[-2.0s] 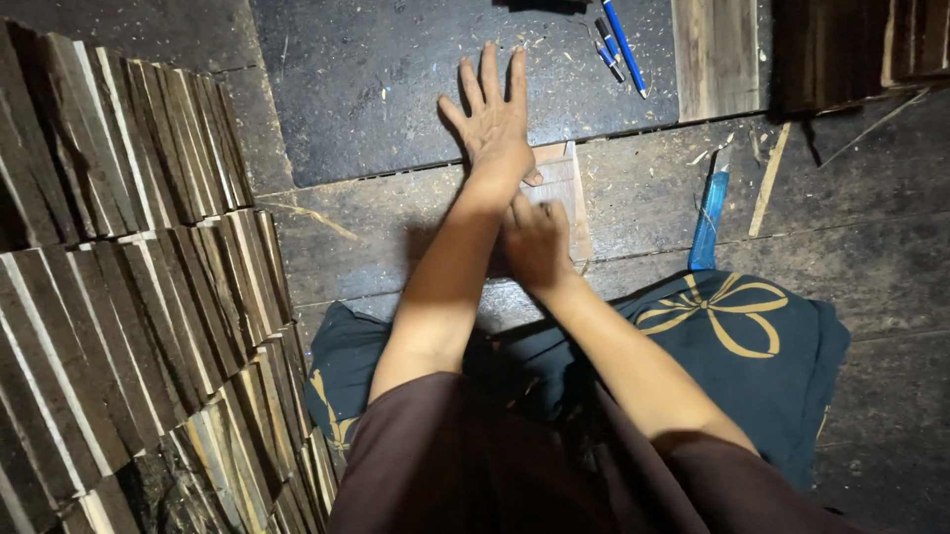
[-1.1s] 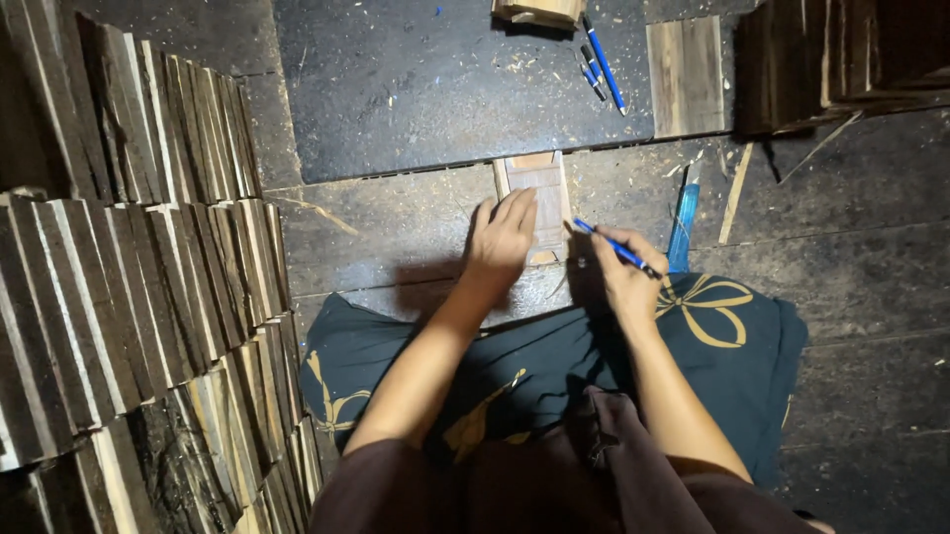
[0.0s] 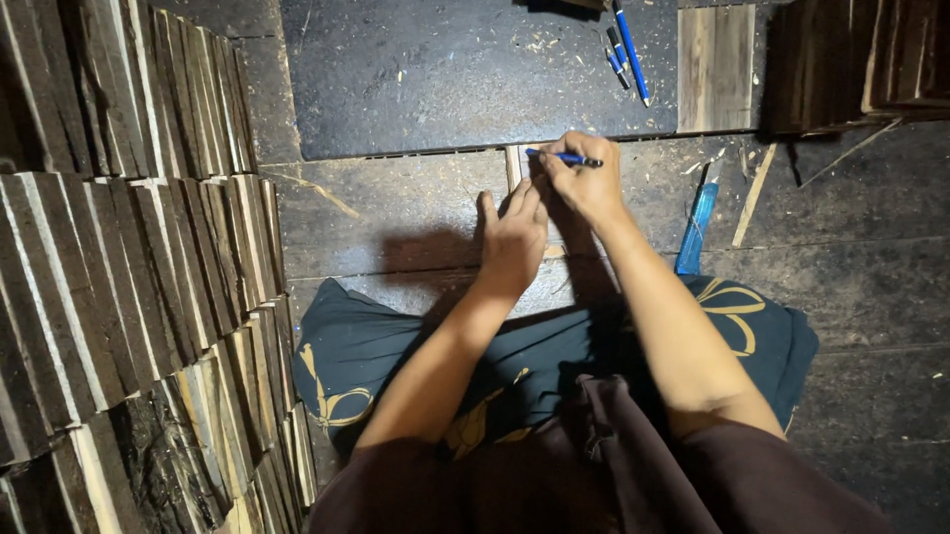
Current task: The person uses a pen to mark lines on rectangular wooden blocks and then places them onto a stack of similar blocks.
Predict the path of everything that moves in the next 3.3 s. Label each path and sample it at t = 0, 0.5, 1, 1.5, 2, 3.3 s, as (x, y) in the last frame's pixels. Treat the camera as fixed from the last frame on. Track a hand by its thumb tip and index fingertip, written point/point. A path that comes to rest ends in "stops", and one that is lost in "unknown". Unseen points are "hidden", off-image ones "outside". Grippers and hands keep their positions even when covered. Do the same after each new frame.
blue pen: (567, 157) (578, 141) (570, 156) (567, 303) (560, 298) (573, 264)
left hand: (542, 232)/(540, 208) (538, 229)/(544, 195) (536, 216)/(542, 193) (536, 238)/(543, 199) (532, 236)/(536, 198) (515, 231)/(512, 200)
right hand: (543, 158)/(545, 154) (555, 150)/(558, 151) (569, 175)/(565, 155) (552, 285)/(552, 287) (547, 285)/(545, 284) (531, 256)/(571, 217)

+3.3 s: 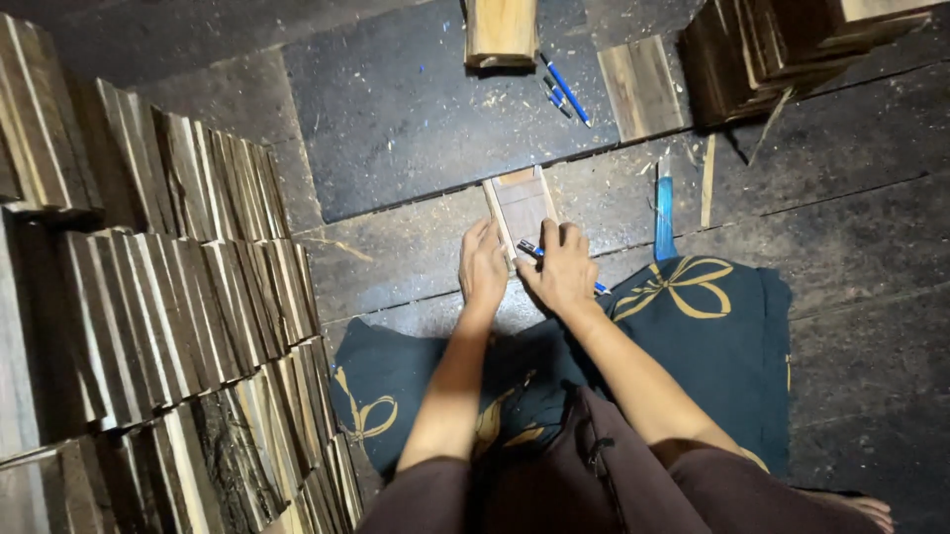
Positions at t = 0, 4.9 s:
blue pen: (558, 264) (652, 339)
thin notched wooden template: (522, 211) (590, 199)
right hand: (520, 264)/(547, 224) (645, 330)/(649, 311)

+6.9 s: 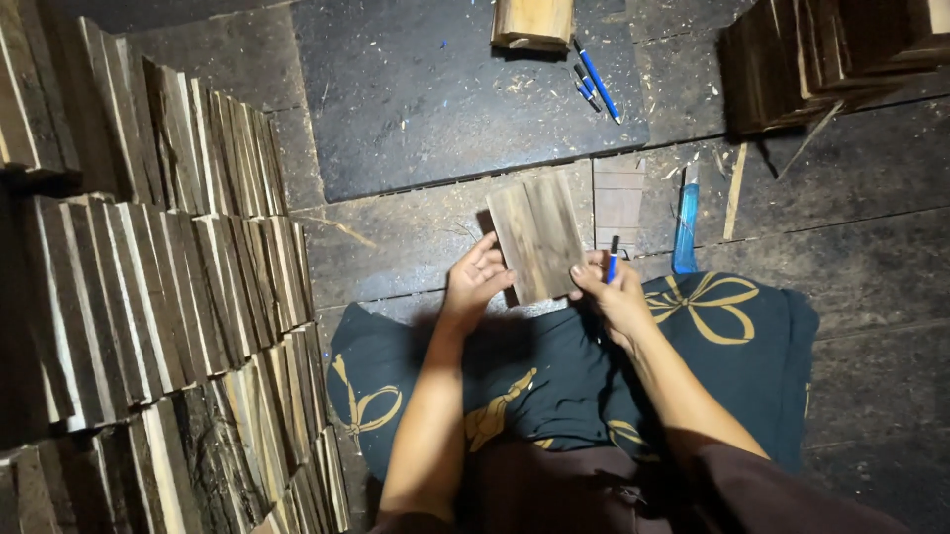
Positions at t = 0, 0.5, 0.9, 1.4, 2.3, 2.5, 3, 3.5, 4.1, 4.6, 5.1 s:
blue pen: (612, 264) (603, 242) (602, 242) (608, 274) (594, 256) (574, 299) (579, 269) (578, 262) (571, 254) (575, 243) (629, 223)
dark-grained rectangular wooden block: (537, 237) (538, 271) (539, 268) (532, 255) (513, 222) (506, 233) (509, 251) (526, 249) (535, 231) (533, 220) (536, 211)
left hand: (511, 275)/(494, 235) (509, 261)/(508, 279) (508, 261)/(513, 270) (502, 257)/(518, 257) (499, 253)/(495, 239) (492, 250)/(501, 241) (499, 265)/(499, 256) (523, 280)/(493, 235) (525, 294)/(505, 232) (523, 282)/(511, 238) (535, 282)/(518, 228)
right hand: (572, 268)/(582, 258) (563, 244)/(572, 231) (567, 243)/(573, 232) (582, 273)/(581, 275) (547, 261)/(562, 243) (543, 284)/(552, 278) (552, 275)/(568, 250) (562, 270)/(574, 273) (564, 259)/(571, 252) (569, 251)/(573, 242) (600, 235)/(630, 209)

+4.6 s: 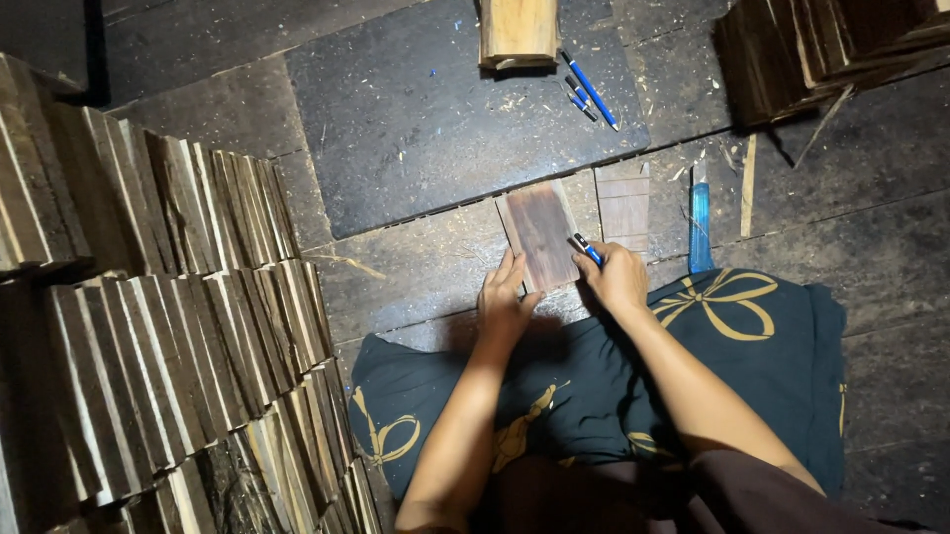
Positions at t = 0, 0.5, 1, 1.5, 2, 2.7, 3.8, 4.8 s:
blue pen: (589, 252) (643, 228) (647, 229) (571, 264) (579, 270) (625, 250) (591, 266) (620, 251)
thin notched wooden template: (623, 208) (624, 207) (622, 209) (542, 230) (541, 228) (540, 227) (538, 233) (601, 215)
left hand: (539, 297)/(524, 254) (552, 297)/(529, 244) (556, 282)/(521, 237) (523, 262)/(513, 236) (561, 290)/(525, 236) (560, 278)/(530, 237) (515, 252)/(508, 232) (518, 259)/(510, 234)
right hand: (584, 260)/(587, 250) (614, 243)/(642, 213) (605, 249)/(644, 210) (542, 271)/(572, 237) (563, 277)/(574, 254) (610, 237)/(605, 231) (567, 277)/(579, 244) (592, 261)/(626, 225)

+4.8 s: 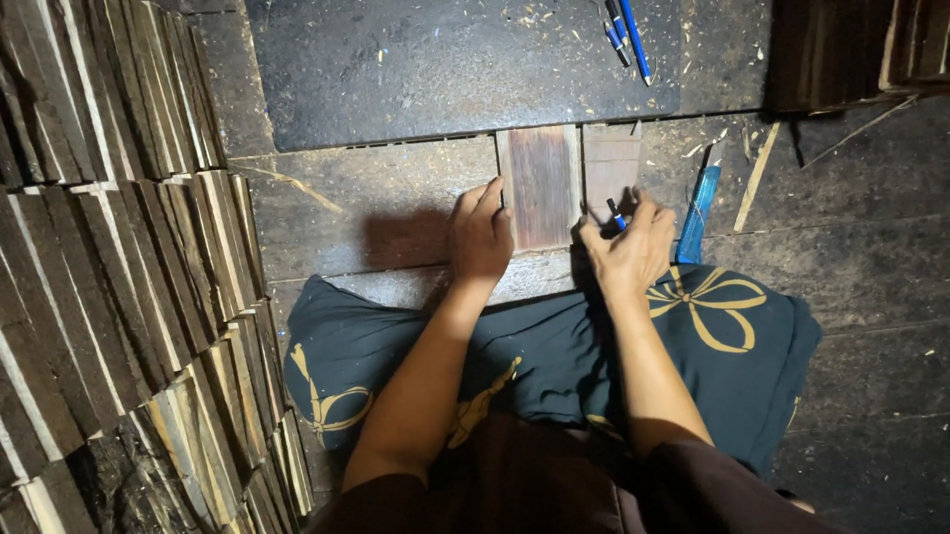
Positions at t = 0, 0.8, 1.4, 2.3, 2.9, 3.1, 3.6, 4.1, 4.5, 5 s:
blue pen: (619, 221) (545, 274) (599, 263) (557, 280) (598, 227) (596, 222) (590, 220) (619, 208) (641, 228) (561, 229)
thin notched wooden template: (610, 177) (613, 178) (613, 178) (613, 178) (613, 178) (613, 178) (613, 178) (614, 174) (616, 185) (545, 187)
dark-grained rectangular wooden block: (540, 187) (523, 188) (516, 188) (532, 195) (539, 194) stops
left hand: (506, 210)/(503, 179) (502, 188)/(512, 174) (469, 206)/(499, 200) (520, 212)/(533, 186) (517, 217)/(504, 183) (530, 234)/(516, 184) (526, 246)/(525, 190) (528, 246)/(520, 190) (536, 229)/(516, 181) (523, 221)/(515, 184)
right hand: (586, 226)/(632, 193) (519, 260)/(538, 212) (599, 240)/(594, 225) (514, 268)/(551, 210) (573, 229)/(580, 204) (573, 222)/(581, 215) (578, 223)/(587, 206) (592, 232)/(627, 193) (590, 245)/(632, 220) (528, 240)/(569, 205)

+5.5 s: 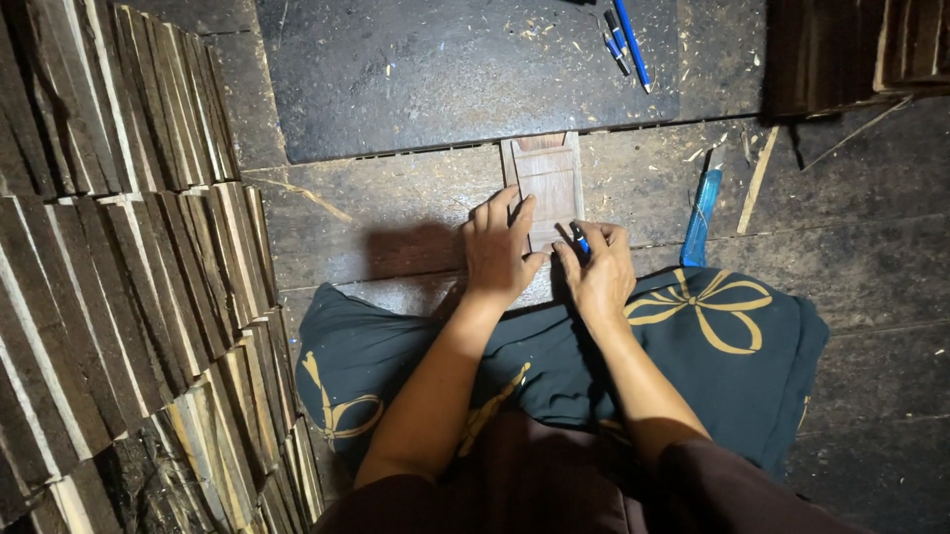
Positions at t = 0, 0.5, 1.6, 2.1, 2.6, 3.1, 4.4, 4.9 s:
blue pen: (580, 240) (609, 236) (572, 235) (668, 221) (633, 215) (611, 165) (616, 173) (617, 290)
left hand: (541, 258)/(531, 201) (532, 223)/(521, 191) (535, 242)/(526, 197) (545, 249)/(544, 207) (546, 244)/(544, 206) (543, 243)/(544, 205) (549, 236)/(546, 206) (546, 245)/(547, 206)
right hand: (558, 249)/(577, 227) (584, 230)/(598, 218) (559, 245)/(573, 221) (706, 198)/(664, 206) (618, 204)/(623, 193) (594, 157)/(594, 153) (594, 166)/(600, 180) (595, 284)/(596, 286)

